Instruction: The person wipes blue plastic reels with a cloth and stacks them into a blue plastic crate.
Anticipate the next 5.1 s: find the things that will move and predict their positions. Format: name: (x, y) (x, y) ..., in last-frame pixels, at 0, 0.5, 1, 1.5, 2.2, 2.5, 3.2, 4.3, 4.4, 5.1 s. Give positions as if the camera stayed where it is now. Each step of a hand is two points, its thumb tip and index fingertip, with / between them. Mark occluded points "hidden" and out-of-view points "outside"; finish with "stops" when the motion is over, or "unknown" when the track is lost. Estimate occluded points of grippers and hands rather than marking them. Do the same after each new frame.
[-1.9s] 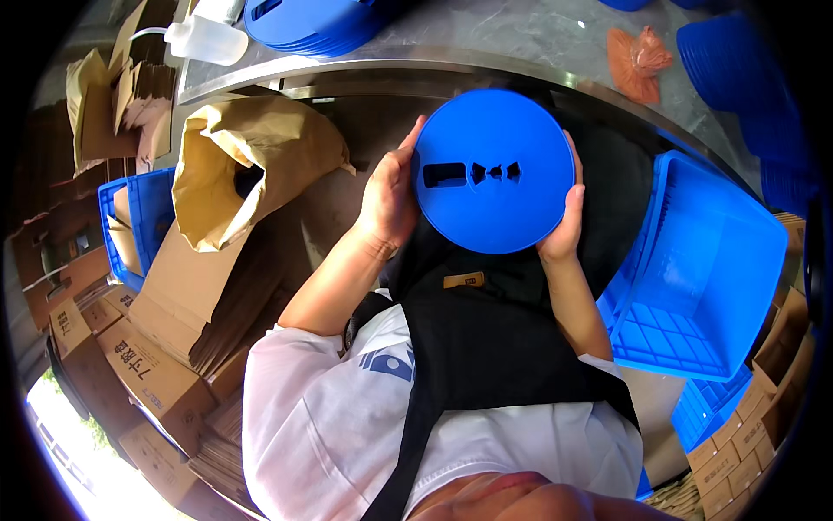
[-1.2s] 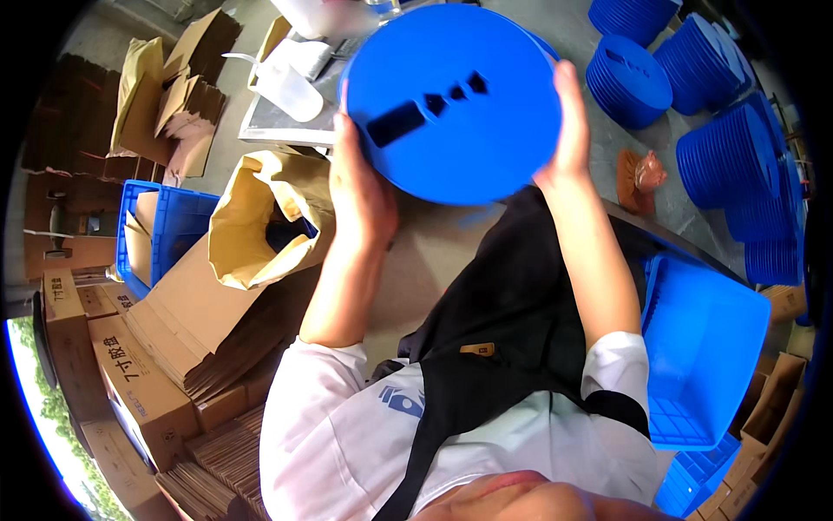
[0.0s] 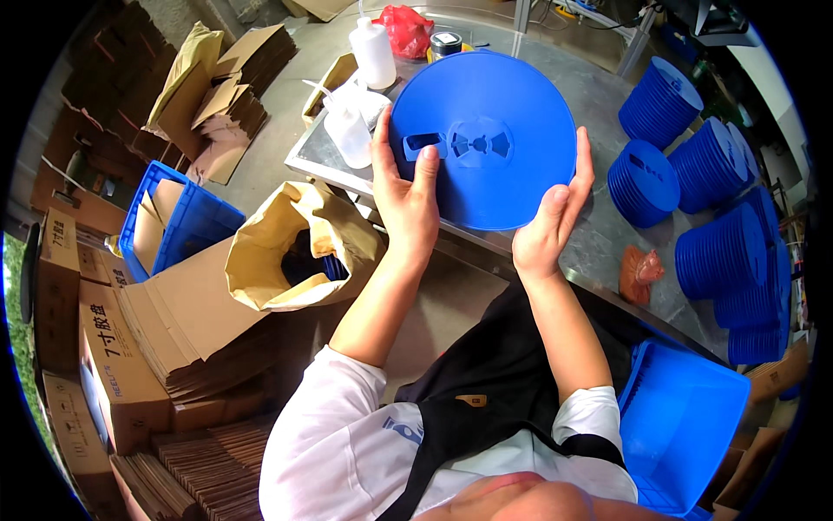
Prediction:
stack of blue plastic reels: (483, 139) (473, 133) (464, 143) (447, 143) (473, 132) (620, 248) (499, 358) hidden hidden (554, 416)
stack of blue plastic reels: (459, 199) (459, 199) (459, 199) (451, 195) (537, 234) (660, 371) (575, 375) hidden hidden (615, 389)
left hand: (439, 148)/(386, 111) (409, 137)/(392, 109) (377, 132)/(409, 128) (363, 122)/(409, 127) (358, 96)/(388, 91) (542, 175)/(538, 155) (513, 310)/(521, 301) unknown
right hand: (567, 189)/(581, 135) (547, 136)/(549, 108) (550, 193)/(528, 181) (544, 151)/(507, 144) (591, 180)/(552, 137) (690, 326)/(680, 268) (578, 455)/(588, 416) (600, 416)/(580, 421) (598, 420)/(577, 421) (614, 423)/(612, 381)

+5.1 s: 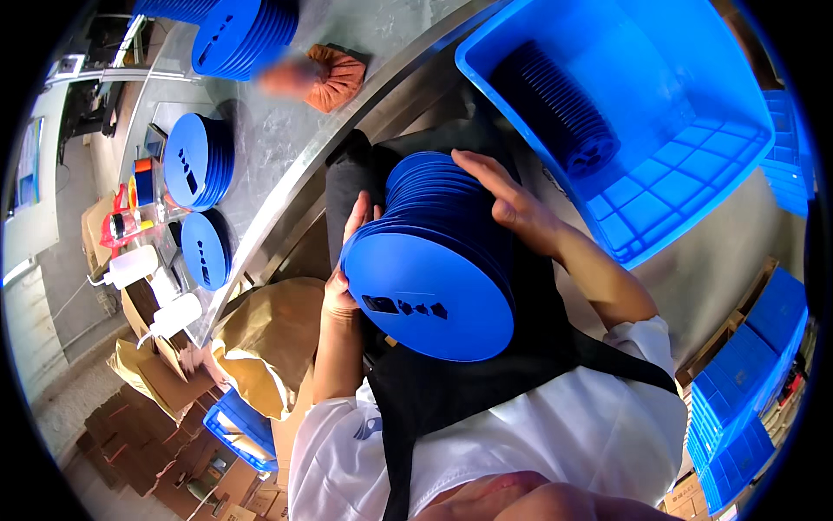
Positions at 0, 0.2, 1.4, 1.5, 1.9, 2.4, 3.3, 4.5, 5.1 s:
stack of blue plastic reels: (429, 281) (437, 284) (413, 283) (414, 270) (418, 272) (525, 146) (620, 181) (600, 183) (596, 173)
stack of blue plastic reels: (433, 190) (440, 193) (422, 194) (423, 178) (407, 186) (496, 161) (586, 143) (583, 133) (583, 133)
left hand: (346, 277)/(363, 196) (358, 269)/(374, 187) (324, 301)/(356, 244) (317, 291)/(351, 261) (329, 314)/(369, 269) (368, 156)/(436, 128) (566, 173)/(581, 207) (518, 115)/(521, 107) (515, 114)/(521, 110)
right hand: (494, 211)/(458, 156) (510, 244)/(471, 180) (493, 325)/(463, 214) (487, 289)/(459, 196) (512, 285)/(466, 200) (651, 153)/(590, 120) (609, 123)/(613, 146) (615, 152)/(612, 155) (599, 132)/(589, 138)

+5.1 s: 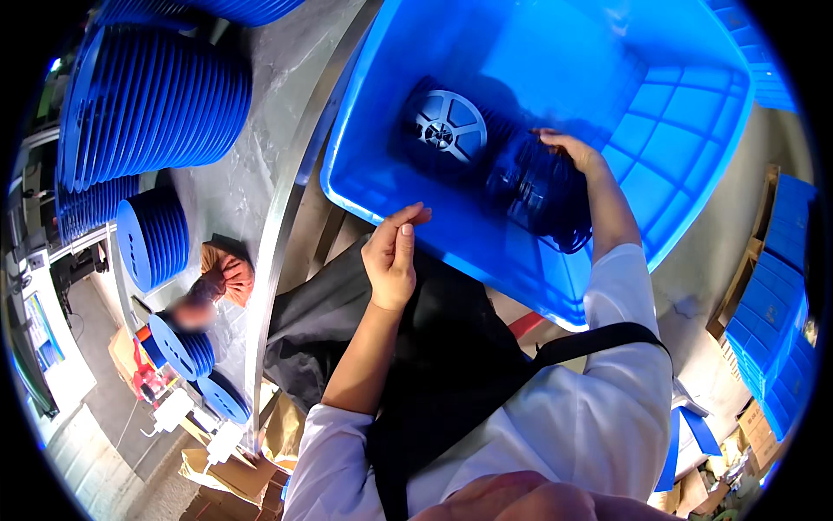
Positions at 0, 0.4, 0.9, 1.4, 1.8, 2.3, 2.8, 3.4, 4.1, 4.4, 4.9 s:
blue plastic reel: (446, 129) (446, 129) (446, 129) (446, 129) (446, 129) (446, 129) (446, 129) (445, 130) (365, 253) (386, 248) (360, 211)
blue plastic reel: hidden (541, 196) (536, 206) (619, 219) (594, 233) (620, 222) (522, 73) (507, 63) (442, 42) (439, 39) (423, 68)
left hand: (409, 222)/(418, 206) (412, 218)/(422, 203) (393, 225)/(404, 208) (377, 236)/(387, 218) (391, 230)/(401, 213) (394, 229)/(404, 211) (439, 186)/(439, 181) (465, 138)/(442, 98) (364, 258)/(353, 232) (383, 246)/(388, 227) (385, 211)/(307, 190)
right hand: (542, 136)/(535, 143) (561, 116)/(565, 119) (542, 170)/(549, 167) (605, 170)/(612, 171) (584, 177)/(588, 177) (612, 169)/(614, 175) (546, 56)/(545, 56) (532, 62)/(535, 64) (437, 40)/(445, 49) (430, 44)/(437, 51) (487, 100)/(472, 102)

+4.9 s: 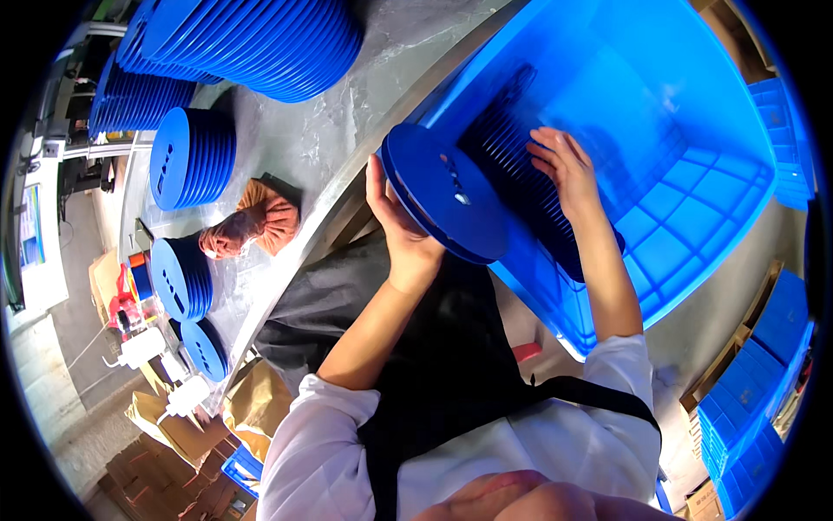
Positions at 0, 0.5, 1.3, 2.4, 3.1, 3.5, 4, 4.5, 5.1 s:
short stack of blue reels: (204, 349) (204, 349) (204, 349) (204, 349) (204, 349) (216, 348) (232, 347) (363, 302) (618, 203)
medium stack of blue reels: (181, 277) (181, 277) (181, 277) (181, 277) (187, 258) (184, 349) (199, 338) (173, 354) (610, 153)
blue plastic reel: (444, 193) (474, 200) (528, 87) hidden hidden hidden hidden hidden (511, 97)
left hand: (458, 202)/(388, 159) (447, 204)/(423, 158) (469, 298)/(481, 271) (254, 359)/(246, 331) (196, 281)/(201, 283) (194, 379)/(199, 369) (198, 377)/(206, 354) (182, 391)/(175, 358) (547, 138)/(570, 137)
right hand: (557, 136)/(540, 134) (574, 221)/(544, 200) (543, 70)/(546, 76) (296, 289)/(269, 265) (193, 198)/(193, 191) (181, 303)/(179, 297) (184, 311)/(192, 294) (187, 353)/(156, 294) (671, 115)/(652, 115)

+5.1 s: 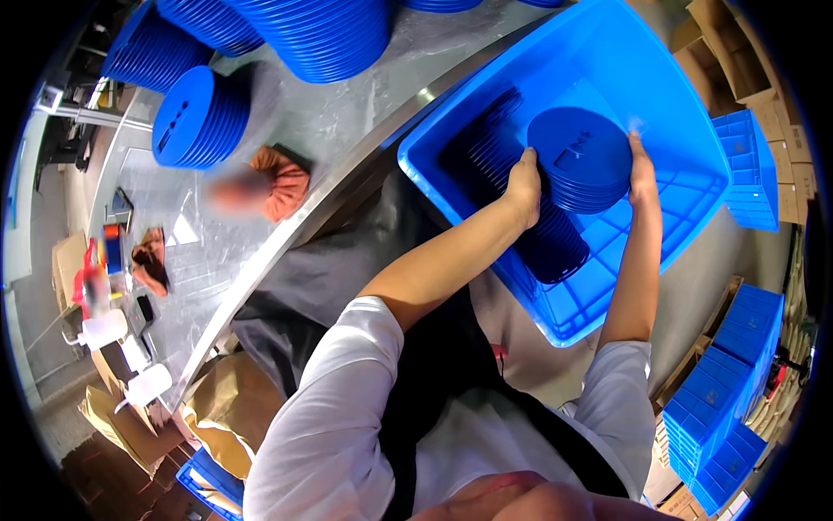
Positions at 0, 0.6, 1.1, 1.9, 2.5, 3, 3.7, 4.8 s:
short stack of blue reels: (583, 204) (546, 162) (517, 139) hidden hidden hidden hidden hidden
medium stack of blue reels: (579, 156) (530, 132) (506, 123) (482, 144) stops
orange cloth wiping pad: (264, 185) (264, 185) (264, 185) (264, 185) (280, 138) (219, 54) (239, 254) (217, 329)
stack of blue plastic reels: (199, 117) (199, 117) (199, 117) (199, 117) (199, 117) (210, 116) (208, 309) (252, 371)
left hand: (526, 146)/(544, 148) (489, 141)/(508, 144) (480, 139)/(483, 155) (513, 238)/(512, 224) (210, 277)/(226, 262) (176, 139)/(195, 136) (221, 345)/(212, 319) (276, 380)/(251, 360)
right hand: (631, 131)/(615, 133) (546, 98)/(552, 109) (539, 89)/(536, 104) (521, 139)/(526, 131) (282, 143)/(285, 118) (215, 45)/(225, 55) (266, 221)/(250, 198) (242, 323)/(221, 309)

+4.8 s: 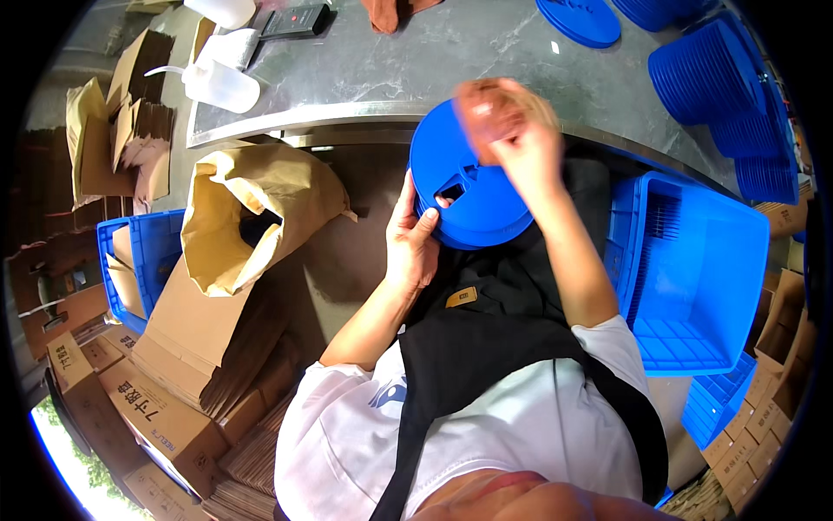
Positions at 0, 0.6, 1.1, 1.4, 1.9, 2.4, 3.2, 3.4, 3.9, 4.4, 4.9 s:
orange cloth wiping pad: (497, 117) (571, 120) (476, 251) (382, 166) (492, 195) (443, 185) (564, 148) (447, 265) (476, 239) (508, 195) (467, 243)
stack of blue plastic reels: (471, 182) (484, 231) (463, 177) stops
blue plastic reel: hidden (482, 161) (407, 214) (406, 226) (396, 232) (379, 238) (382, 231) (344, 251) (332, 262) (315, 261) (301, 255)
blue plastic reel: hidden hidden hidden hidden hidden hidden (475, 173) (403, 217) (391, 234) (385, 245) (371, 249)
left hand: (442, 212)/(416, 169) (437, 200)/(426, 164) (468, 190)/(449, 147) (437, 185)/(435, 147) (446, 198)/(431, 166) (444, 207)/(437, 168) (449, 211)/(443, 169) (456, 205)/(449, 163) (444, 205)/(434, 165) (435, 207)/(430, 168) (435, 213)/(436, 174)
right hand: (486, 137)/(498, 108) (557, 124)/(554, 114) (462, 245)/(469, 219) (401, 189)/(390, 148) (503, 208)/(508, 176) (470, 193)/(460, 162) (522, 164)/(513, 148) (436, 255)/(436, 229) (488, 227)/(481, 202) (506, 201)/(512, 173) (483, 225)/(474, 214)

